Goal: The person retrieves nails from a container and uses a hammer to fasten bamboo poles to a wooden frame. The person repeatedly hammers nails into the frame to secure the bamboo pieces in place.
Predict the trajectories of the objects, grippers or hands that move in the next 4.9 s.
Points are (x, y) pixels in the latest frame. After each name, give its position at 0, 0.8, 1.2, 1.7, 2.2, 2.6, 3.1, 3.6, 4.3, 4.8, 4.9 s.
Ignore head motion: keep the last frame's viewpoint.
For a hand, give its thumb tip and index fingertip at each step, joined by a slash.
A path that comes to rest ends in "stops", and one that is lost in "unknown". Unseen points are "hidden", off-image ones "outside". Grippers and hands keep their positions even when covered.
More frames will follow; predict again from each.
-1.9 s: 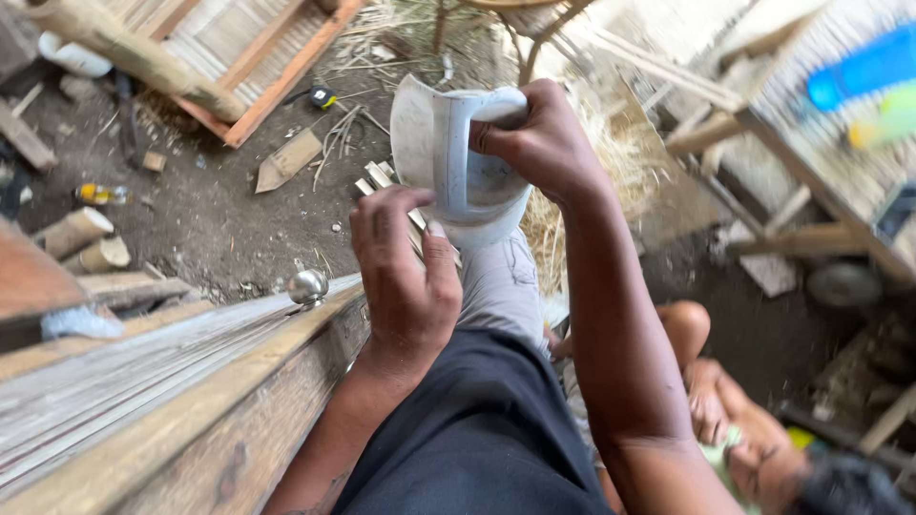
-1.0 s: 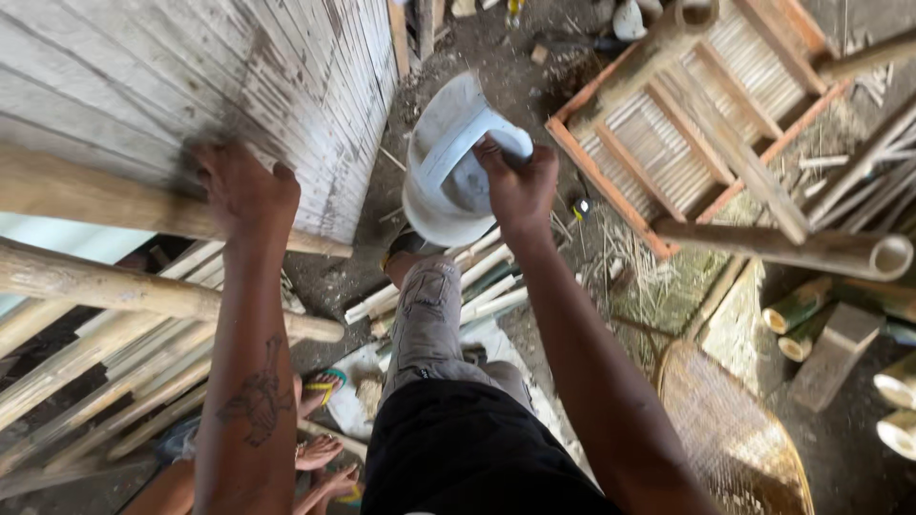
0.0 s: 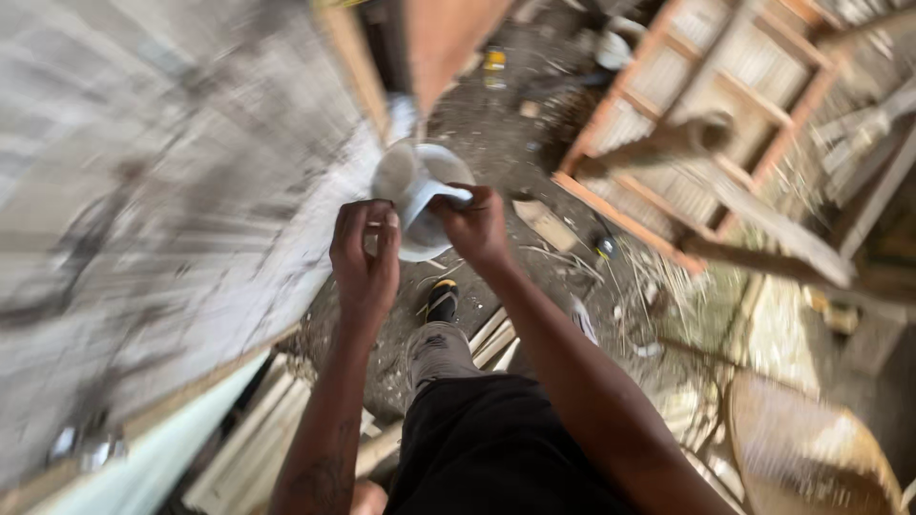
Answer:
white plastic jug of nails: (421, 200) (881, 380) outside outside outside outside (556, 413) (451, 371) outside outside outside
woven rattan chair: (809, 451) (809, 451) (851, 502) outside outside (818, 497) (473, 416) (370, 339) outside stops
left hand: (387, 216)/(383, 203) (865, 395)/(859, 383) outside/(915, 451) outside outside outside (581, 411)/(568, 415) (466, 360)/(462, 366) outside outside outside
right hand: (432, 201)/(425, 191) (861, 475)/(856, 475) outside (913, 474)/(886, 467) outside/(900, 512) (761, 475)/(756, 454) (438, 349)/(439, 339) (327, 267)/(325, 262) outside/(669, 511) outside outside

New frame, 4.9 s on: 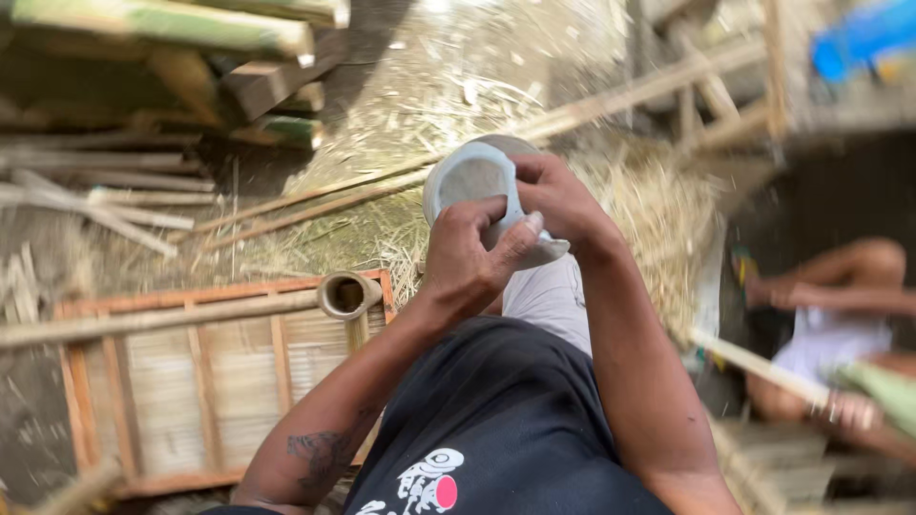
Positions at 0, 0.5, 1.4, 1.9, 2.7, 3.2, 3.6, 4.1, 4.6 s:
white plastic jug of nails: (484, 197) (321, 148) (88, 196) outside outside outside outside outside outside
left hand: (539, 228)/(522, 238) (287, 120)/(330, 144) (28, 168)/(82, 177) outside outside outside outside outside outside
right hand: (494, 188)/(482, 185) (279, 81)/(288, 105) (62, 159)/(42, 184) outside outside outside outside outside outside

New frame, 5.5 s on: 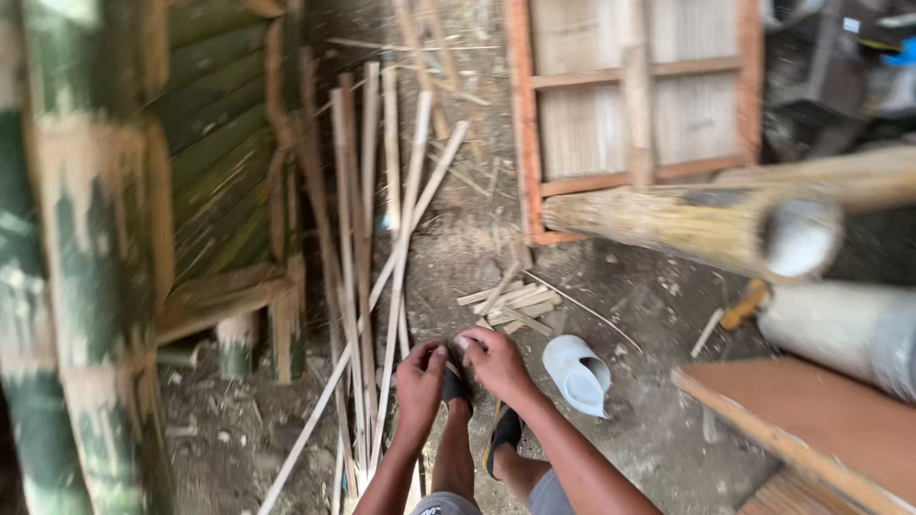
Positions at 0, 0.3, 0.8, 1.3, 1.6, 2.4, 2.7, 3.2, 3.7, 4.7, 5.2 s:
yellow and black claw hammer: hidden hidden hidden hidden hidden outside outside (897, 48) outside outside outside
bamboo pole leg frame: (701, 193) (701, 193) (701, 193) (701, 193) (701, 193) (701, 193) (701, 193) (701, 193) (701, 193) (764, 138) (777, 172)
left hand: (442, 350)/(445, 341) (459, 356)/(461, 349) (610, 362)/(608, 355) (791, 359)/(782, 349) outside outside outside outside/(912, 43) outside (777, 270)/(740, 207) (784, 254)/(739, 218)
right hand: (466, 343)/(461, 340) (479, 351)/(475, 347) (595, 378)/(593, 372) (748, 357)/(741, 351) outside outside outside (825, 75)/(831, 70) outside outside outside

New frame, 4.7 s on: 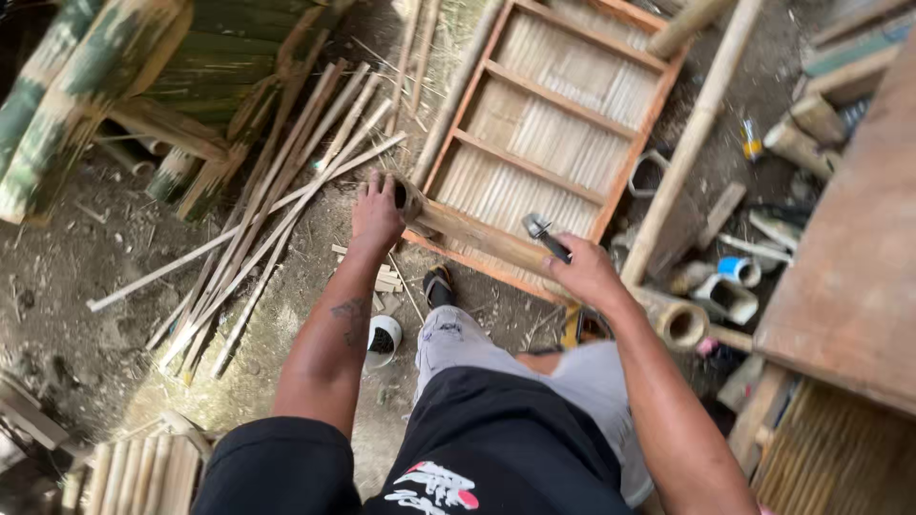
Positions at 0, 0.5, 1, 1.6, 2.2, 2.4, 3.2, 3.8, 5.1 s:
yellow and black claw hammer: (555, 248) (559, 264) (580, 273) (686, 341) (657, 342) (656, 339) (646, 328) (511, 261) (378, 194)
bamboo pole leg frame: (530, 215) (530, 242) (526, 241) (527, 248) (522, 254) (521, 255) (528, 259) (535, 242) (422, 241)
left hand: (398, 217)/(388, 169) (418, 221)/(406, 190) (416, 221)/(402, 189) (407, 229)/(404, 226) (391, 234)/(397, 230) (390, 237)/(395, 227) (404, 229)/(393, 216) (396, 179)/(392, 172) (340, 178)/(351, 162)
right hand: (547, 260)/(551, 243) (548, 271)/(557, 263) (564, 274)/(574, 277) (672, 337)/(678, 340) (647, 345)/(662, 343) (643, 351)/(656, 350) (631, 332)/(643, 336) (496, 282)/(499, 287) (377, 213)/(386, 226)

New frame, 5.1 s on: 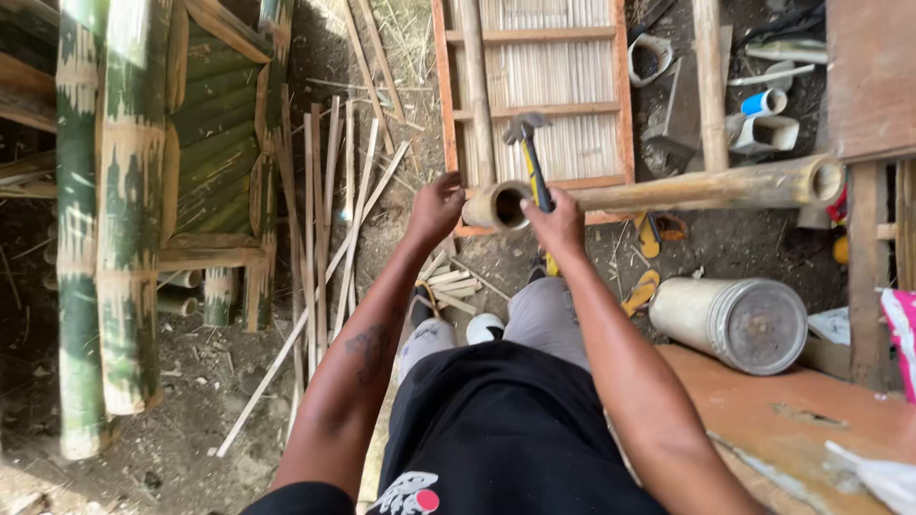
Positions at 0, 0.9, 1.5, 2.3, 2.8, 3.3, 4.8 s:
yellow and black claw hammer: (537, 182) (538, 240) (571, 365) (528, 374) (534, 366) (570, 317) (560, 104)
left hand: (463, 192)/(458, 173) (469, 223)/(481, 206) (513, 325)/(515, 322) (484, 337)/(484, 332) (488, 344)/(484, 341) (525, 337)/(523, 343) (529, 125)/(527, 119)
right hand: (526, 204)/(538, 212) (519, 254)/(527, 262) (559, 367)/(558, 371) (520, 378)/(518, 381) (526, 371)/(524, 376) (548, 325)/(554, 326) (550, 113)/(557, 112)

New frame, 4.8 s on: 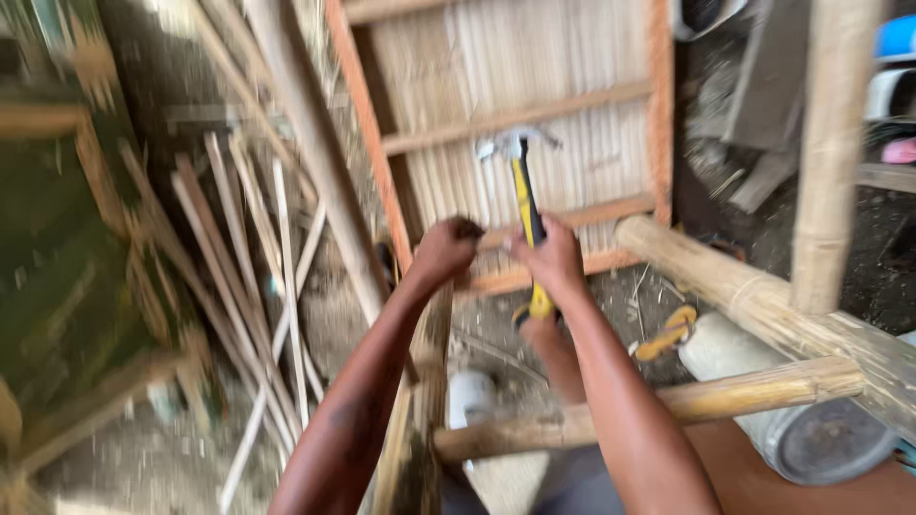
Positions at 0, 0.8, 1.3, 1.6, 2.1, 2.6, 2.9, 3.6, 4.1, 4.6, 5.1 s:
yellow and black claw hammer: (528, 212) (475, 217) (476, 211) (468, 193) (462, 179) (460, 205) (527, 108) (476, 141) (523, 96) (528, 96) (458, 227)
left hand: (479, 247)/(478, 225) (437, 214)/(431, 214) (441, 223)/(435, 222) (443, 228)/(438, 227) (440, 226)/(436, 225) (451, 270)/(423, 262) (443, 270)/(432, 276) (448, 273)/(434, 279) (448, 274)/(436, 279) (445, 274)/(435, 280) (445, 270)/(435, 273)
right hand: (511, 231)/(524, 229) (476, 224)/(484, 235) (479, 223)/(483, 229) (473, 207)/(479, 219) (465, 203)/(470, 214) (469, 206)/(473, 220) (509, 149)/(501, 164) (486, 158)/(487, 180) (494, 156)/(489, 174) (522, 138)/(500, 154) (459, 226)/(465, 241)

